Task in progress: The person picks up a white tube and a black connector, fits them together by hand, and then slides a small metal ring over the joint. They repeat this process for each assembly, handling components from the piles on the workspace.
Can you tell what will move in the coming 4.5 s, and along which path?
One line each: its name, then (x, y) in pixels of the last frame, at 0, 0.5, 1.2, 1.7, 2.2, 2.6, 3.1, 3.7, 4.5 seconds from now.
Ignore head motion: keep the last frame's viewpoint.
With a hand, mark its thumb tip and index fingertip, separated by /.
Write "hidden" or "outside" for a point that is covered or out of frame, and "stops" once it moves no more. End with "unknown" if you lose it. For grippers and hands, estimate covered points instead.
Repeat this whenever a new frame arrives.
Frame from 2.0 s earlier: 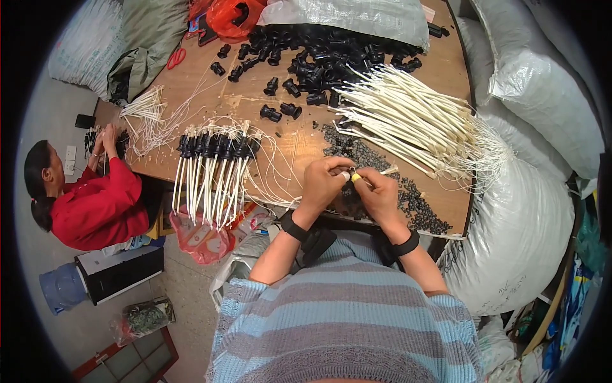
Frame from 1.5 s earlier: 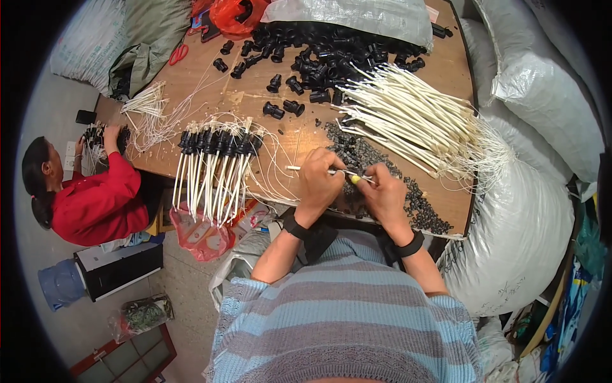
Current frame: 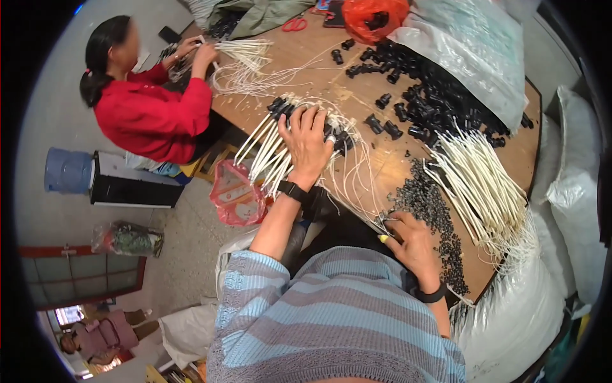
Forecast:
white tube with string: (298, 158) (310, 171) hidden hidden hidden hidden hidden hidden hidden
black connector: (374, 124) (376, 126) (403, 180) (387, 187) (371, 193) (397, 204) (392, 204) (390, 197) (396, 214)
white tube with string: hidden (441, 202) (418, 204) (355, 195) (363, 195) (387, 206) (383, 205) (373, 199) (382, 215)
left hand: (326, 137)/(326, 116) (381, 132)/(383, 126) (395, 196)/(404, 188) (384, 190)/(393, 185) (378, 197)/(384, 188) (397, 213)/(403, 203) (397, 216)/(403, 205) (380, 204)/(397, 192) (387, 220)/(407, 208)
right hand: (391, 235)/(395, 222) (458, 226)/(462, 222) (432, 221)/(432, 206) (451, 194)/(445, 181) (456, 211)/(466, 194) (407, 228)/(412, 214) (407, 226)/(405, 215) (415, 221)/(414, 214) (407, 224)/(406, 213)

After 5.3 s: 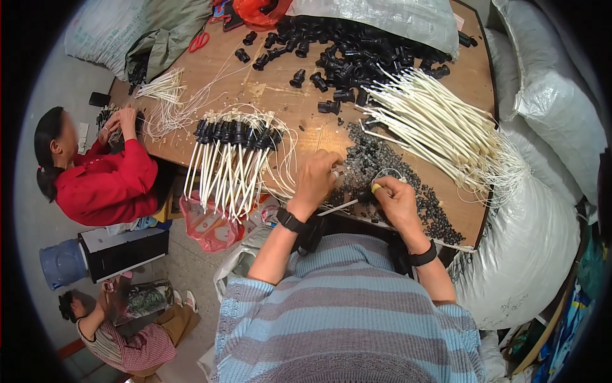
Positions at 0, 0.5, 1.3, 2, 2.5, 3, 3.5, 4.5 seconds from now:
black connector: (366, 197) (372, 194) (361, 192) (355, 182) (355, 198) (288, 156) (282, 150) (282, 150)
white tube with string: (352, 202) (351, 199) (348, 194) (344, 183) (324, 193) (261, 180) (267, 182) (267, 182)
black connector: (329, 107) (329, 107) (329, 107) (329, 107) (329, 107) (329, 107) (329, 107) (324, 148)
left hand: (332, 171)/(339, 159) (329, 171)/(337, 159) (360, 180)/(363, 175) (347, 186)/(361, 169) (358, 195)/(367, 188) (297, 158)/(293, 147) (323, 137)/(329, 121) (323, 156)/(330, 142)
right hand: (375, 188)/(373, 187) (379, 182)/(376, 186) (370, 184)/(368, 178) (379, 191)/(371, 172) (368, 199)/(374, 198) (409, 173)/(409, 169) (401, 184)/(401, 175) (396, 190)/(388, 177)

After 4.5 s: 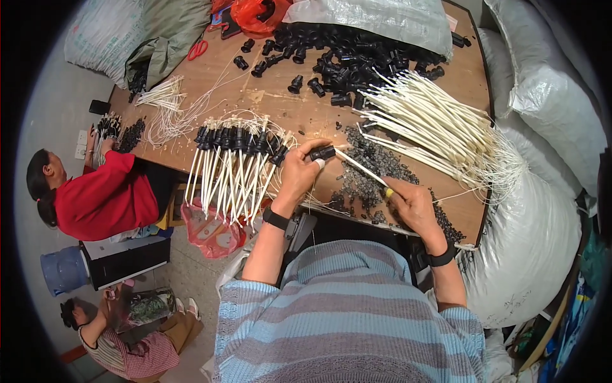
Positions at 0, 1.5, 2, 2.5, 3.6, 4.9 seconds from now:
black connector: (322, 152) (346, 183) (350, 196) (348, 206) (357, 199) (355, 198)
white tube with string: (368, 172) (331, 189) (331, 200) (326, 209) (339, 203) (331, 199)
left hand: (322, 160)/(328, 146) (334, 190)/(348, 173) (343, 201)/(360, 180) (340, 200)/(348, 193) (353, 187)/(361, 174) (344, 183)/(346, 178)
right hand: (394, 191)/(386, 179) (369, 191)/(369, 186) (363, 200)/(360, 188) (360, 205)/(355, 196) (369, 189)/(368, 186) (364, 198)/(365, 190)

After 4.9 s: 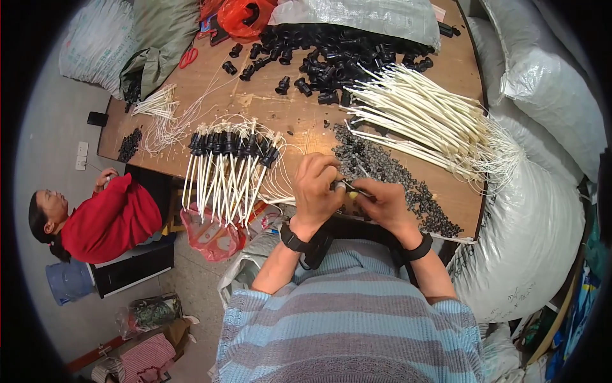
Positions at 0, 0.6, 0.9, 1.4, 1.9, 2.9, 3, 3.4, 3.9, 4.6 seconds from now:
black connector: (346, 196) (339, 188) (342, 187) (352, 198) (270, 146) (268, 156) (268, 156) hidden hidden hidden
white tube with string: (323, 198) (321, 193) (323, 194) (315, 193) (246, 176) (257, 188) (257, 188) hidden hidden hidden
black connector: (328, 98) (328, 98) (328, 98) (328, 98) (328, 98) (328, 98) (328, 98) (329, 97) (316, 133) (333, 161)
white tube with string: hidden hidden hidden hidden hidden hidden hidden (400, 148) (370, 147) (312, 173)
left hand: (335, 182)/(336, 176) (338, 194)/(348, 176) (335, 196)/(342, 178) (347, 202)/(353, 196) (263, 155)/(260, 143) (246, 154)/(239, 143) (245, 150)/(236, 136) (322, 107)/(328, 93) (313, 139)/(316, 122) (336, 169)/(342, 156)
right hand: (355, 196)/(356, 187) (364, 197)/(352, 185) (363, 197)/(354, 181) (355, 208)/(365, 206) (389, 166)/(388, 165) (367, 207)/(362, 199) (335, 254)/(325, 241) (427, 166)/(431, 162) (401, 172)/(400, 165) (400, 169)/(407, 170)

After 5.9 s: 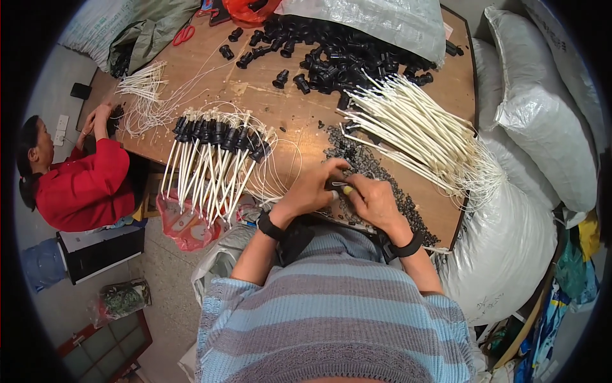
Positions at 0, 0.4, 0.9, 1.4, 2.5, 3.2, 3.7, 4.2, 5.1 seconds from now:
black connector: (335, 184) (339, 191) (357, 186) (351, 182) (349, 187) (354, 184) (344, 193) (324, 232) (256, 172)
white tube with string: (320, 191) (326, 197) (338, 189) (333, 172) (328, 178) (327, 190) (316, 199) (307, 238) (224, 196)
left hand: (333, 193)/(345, 172) (332, 173)/(339, 169) (318, 140)/(321, 137) (347, 173)/(355, 160) (342, 175)/(347, 164) (350, 189)/(360, 177) (339, 198)/(349, 184) (324, 241)/(337, 232) (249, 178)/(250, 164)
right hand: (350, 191)/(347, 182) (349, 188)/(347, 182) (366, 177)/(364, 176) (360, 174)/(363, 177) (365, 181)/(365, 173) (374, 192)/(365, 174) (364, 200)/(357, 184) (332, 241)/(327, 224) (384, 187)/(394, 160)

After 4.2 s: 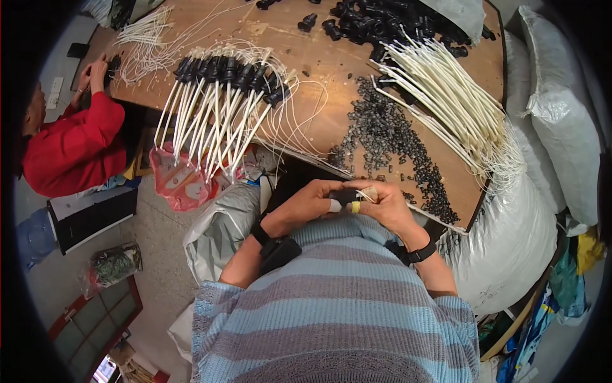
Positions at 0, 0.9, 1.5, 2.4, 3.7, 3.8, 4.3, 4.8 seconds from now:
black connector: (342, 196) (271, 118) (273, 109) (277, 95) stops
white tube with string: (320, 201) (228, 146) (237, 142) (252, 134) stops
black connector: (331, 30) (331, 30) (329, 32) (342, 99) (354, 116) (355, 122) (364, 130) (364, 135)
white tube with string: hidden hidden (419, 123) (374, 124) (347, 122) (345, 127) (345, 133) (350, 140)
left hand: (341, 206)/(355, 197) (261, 125)/(264, 108) (317, 41)/(332, 23) (337, 105)/(350, 100) (365, 128)/(367, 117) (355, 132)/(361, 116) (345, 137)/(366, 122) (359, 142)/(371, 126)
right hand: (350, 207)/(345, 187) (419, 151)/(431, 124) (446, 149)/(450, 144) (399, 151)/(395, 138) (373, 144)/(378, 130) (377, 143)/(380, 131) (383, 139)/(382, 131) (377, 148)/(375, 136)

